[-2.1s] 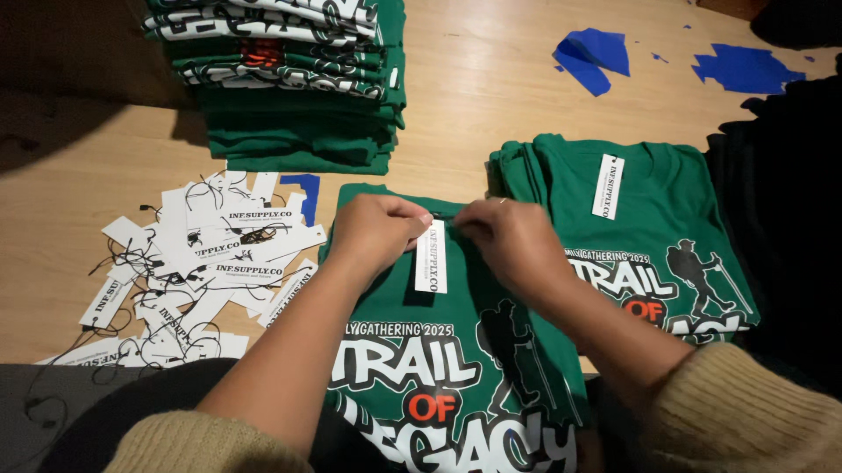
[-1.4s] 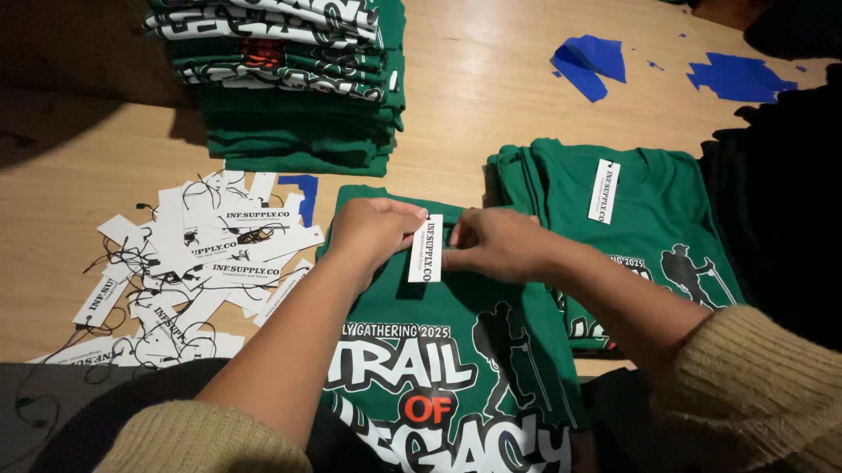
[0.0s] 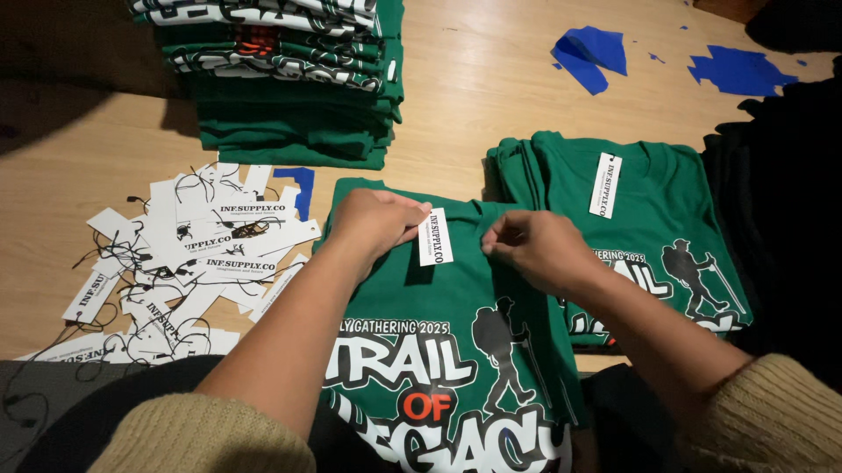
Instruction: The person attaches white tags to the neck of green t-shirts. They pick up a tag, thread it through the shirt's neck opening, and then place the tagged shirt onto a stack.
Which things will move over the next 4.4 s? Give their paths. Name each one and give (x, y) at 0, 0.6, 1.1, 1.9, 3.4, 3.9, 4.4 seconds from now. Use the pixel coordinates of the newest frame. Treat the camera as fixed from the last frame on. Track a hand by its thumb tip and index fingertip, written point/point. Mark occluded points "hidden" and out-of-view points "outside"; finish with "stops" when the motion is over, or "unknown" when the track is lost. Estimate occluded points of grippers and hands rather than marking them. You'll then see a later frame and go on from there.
green printed t-shirt: (445, 342) (445, 342) (445, 342) (445, 342) (446, 344) (487, 337) (496, 338)
white hang tag with black string: (434, 236) (425, 251) (424, 245) (424, 245) (430, 246) (469, 241) (475, 243)
left hand: (425, 216)/(425, 208) (422, 219)/(420, 214) (402, 205)/(393, 192) (449, 246)/(433, 223) (359, 251)/(320, 238) (391, 263)/(352, 251) (424, 273)/(370, 216)
right hand: (483, 251)/(484, 243) (452, 223)/(448, 243) (458, 220)/(456, 206) (468, 261)/(446, 240) (521, 329)/(567, 267) (579, 325)/(569, 261) (573, 323)/(563, 267)

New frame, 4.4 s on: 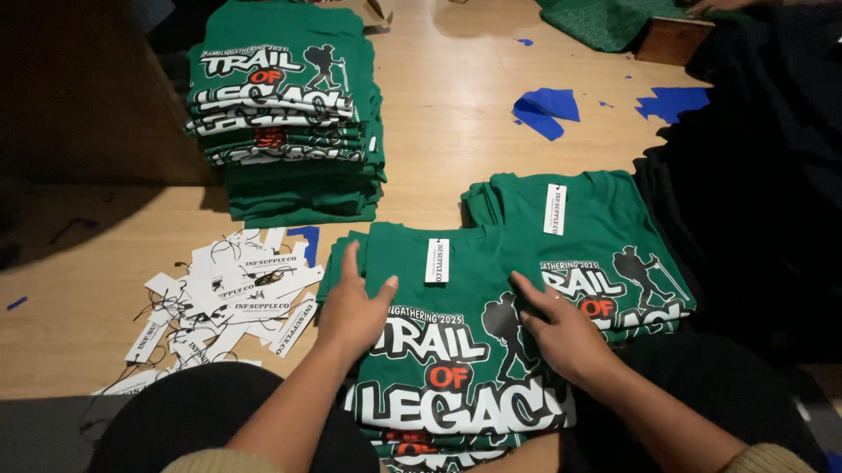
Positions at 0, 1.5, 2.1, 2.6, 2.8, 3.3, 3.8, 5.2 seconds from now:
green printed t-shirt: (458, 331) (582, 257) (591, 250) stops
white hang tag with black string: (437, 260) (566, 203) stops
white hang tag with black string: (295, 325) (295, 325) (295, 325) (295, 325) (299, 324) (341, 309) (398, 288) (394, 308)
left hand: (394, 283)/(353, 248) (519, 245)/(501, 213) (346, 252)/(352, 253) (295, 317)/(294, 309) (293, 309)/(296, 318) (356, 270)/(354, 279) (413, 271)/(413, 277) (409, 249)/(413, 246)
right hand: (526, 317)/(513, 274) (652, 282)/(634, 246) (414, 332)/(424, 274) (416, 329)/(426, 273) (415, 328)/(427, 272) (418, 333)/(425, 272) (414, 289)/(412, 274) (425, 259)/(430, 252)

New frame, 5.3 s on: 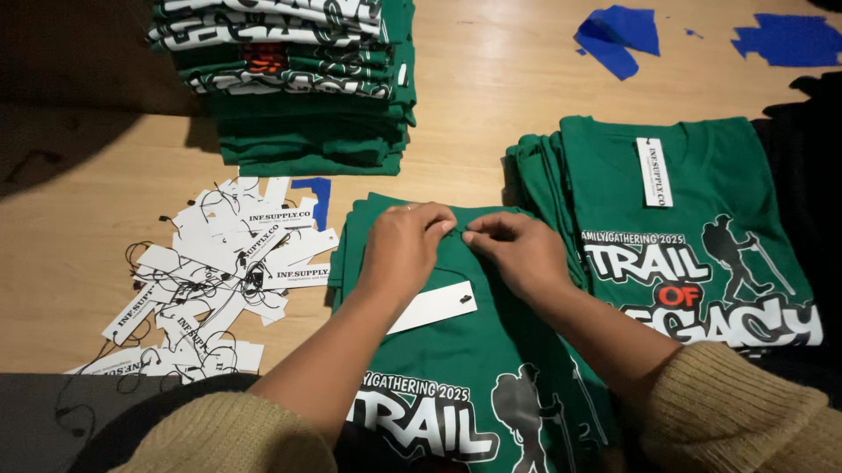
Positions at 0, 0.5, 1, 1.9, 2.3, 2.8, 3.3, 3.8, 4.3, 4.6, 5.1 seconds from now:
white hang tag with black string: (429, 306) (441, 303) (440, 303) (440, 304) (442, 302) (443, 302) (444, 303) stops
left hand: (447, 225)/(455, 222) (451, 224)/(452, 226) (451, 228)/(453, 229) (456, 230)/(458, 229) (459, 231)/(464, 223) (458, 232)/(463, 228) (464, 232)/(467, 230) (456, 232)/(459, 234) (459, 233)/(459, 232) (456, 234)/(460, 235) (456, 235)/(458, 240)
right hand: (465, 241)/(472, 232) (467, 233)/(473, 226) (471, 236)/(473, 233) (472, 238)/(473, 234) (473, 234)/(472, 230) (470, 241)/(473, 229) (472, 248)/(476, 230) (469, 238)/(473, 228) (470, 238)/(475, 229) (470, 238)/(474, 230) (513, 210)/(510, 207)

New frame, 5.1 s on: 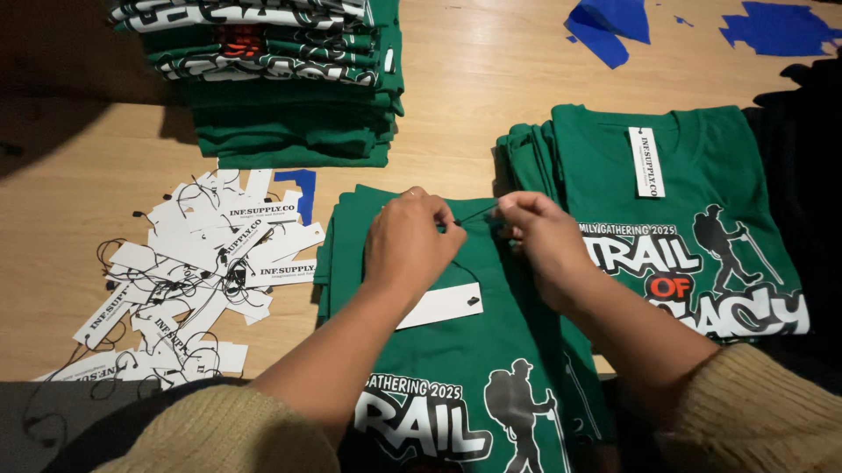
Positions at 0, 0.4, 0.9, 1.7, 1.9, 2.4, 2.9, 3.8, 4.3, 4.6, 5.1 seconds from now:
white hang tag with black string: (435, 306) (479, 282) (481, 281) (456, 269) (471, 290) (458, 275) (444, 272) (439, 269) (442, 269) (442, 272) (450, 269)
left hand: (446, 230)/(448, 236) (410, 226)/(420, 222) (482, 312)/(476, 253) (457, 273)/(463, 251) (480, 275)/(480, 255) (470, 284)/(439, 233) (436, 239)/(437, 234) (436, 245)/(435, 235) (437, 244)/(439, 238) (440, 248)/(439, 234) (449, 241)/(438, 235)
right hand: (504, 204)/(501, 201) (579, 198)/(574, 197) (529, 254)/(523, 256) (531, 255)/(526, 252) (512, 268)/(508, 261) (487, 247)/(482, 245) (464, 289)/(476, 273) (445, 294)/(483, 304) (447, 292)/(483, 268) (453, 290)/(464, 248) (473, 300)/(471, 272)

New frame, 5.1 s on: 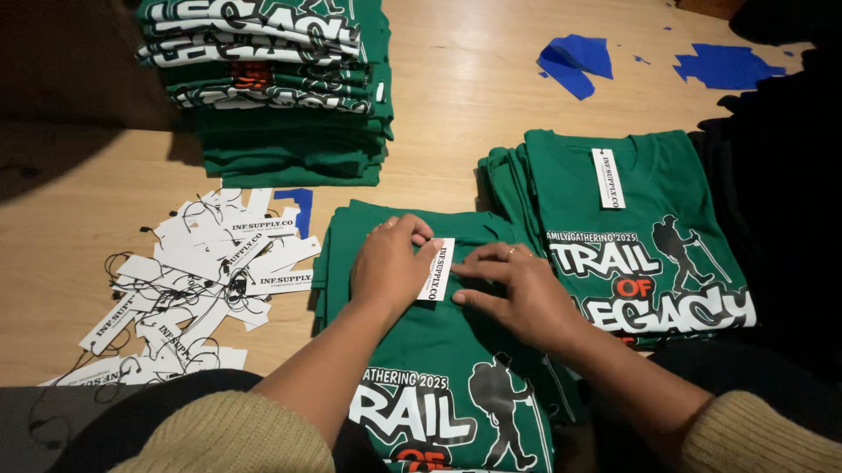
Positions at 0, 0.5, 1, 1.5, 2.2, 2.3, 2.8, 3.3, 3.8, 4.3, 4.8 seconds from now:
green printed t-shirt: (439, 359) (439, 359) (439, 359) (430, 352) (442, 349) (444, 342) (462, 363) (479, 366) (481, 364) (478, 355) (504, 336)
white hang tag with black string: (437, 269) (438, 271) (438, 271) (438, 271) (441, 272) (443, 273) (463, 284) (478, 288) (480, 289) (482, 283) (500, 252)
left hand: (436, 247)/(426, 242) (412, 223)/(408, 225) (408, 220)/(389, 215) (347, 283)/(315, 278) (371, 296)/(322, 308) (372, 294)/(327, 309) (390, 294)/(342, 312) (386, 291)/(333, 287) (407, 281)/(363, 259) (395, 250)/(353, 233) (421, 269)/(422, 211)
right hand: (458, 297)/(456, 273) (504, 272)/(489, 249) (476, 257)/(484, 231) (514, 316)/(535, 304) (510, 356)/(546, 331) (523, 353)/(550, 325) (540, 357)/(523, 327) (560, 340)/(583, 306) (549, 333)/(539, 307) (551, 323)/(539, 286) (573, 283)/(557, 223)

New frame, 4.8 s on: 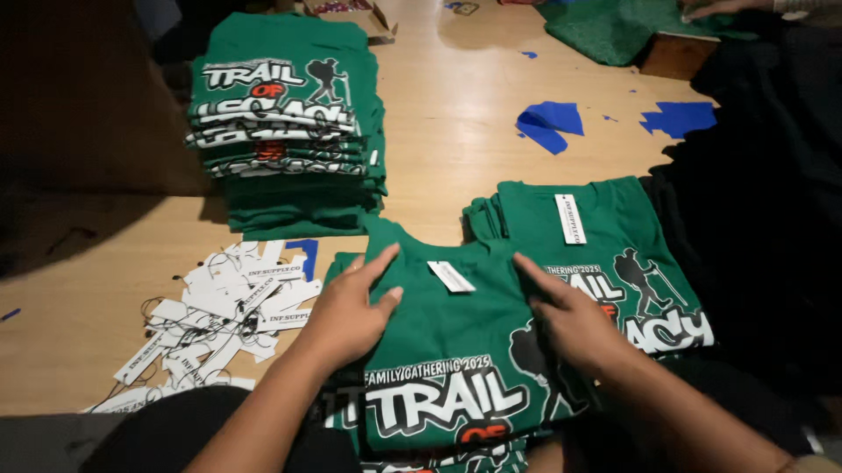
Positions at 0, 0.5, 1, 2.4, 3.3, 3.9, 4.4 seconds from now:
green printed t-shirt: (458, 344) (601, 234) (587, 267) stops
white hang tag with black string: (451, 276) (600, 183) (592, 222) stops
white hang tag with black string: (283, 319) hidden hidden (291, 310) (331, 344) (368, 375) (355, 371)
left hand: (395, 295)/(397, 250) (559, 199)/(525, 165) (539, 307)/(522, 255) (265, 276)/(250, 287) (456, 269)/(452, 308) (462, 259)/(476, 306) (432, 272)/(433, 270)
right hand: (531, 307)/(514, 257) (678, 213)/(684, 164) (653, 299)/(644, 262) (431, 406)/(430, 336) (449, 332)/(447, 304) (444, 312)/(441, 311) (454, 272)/(454, 277)

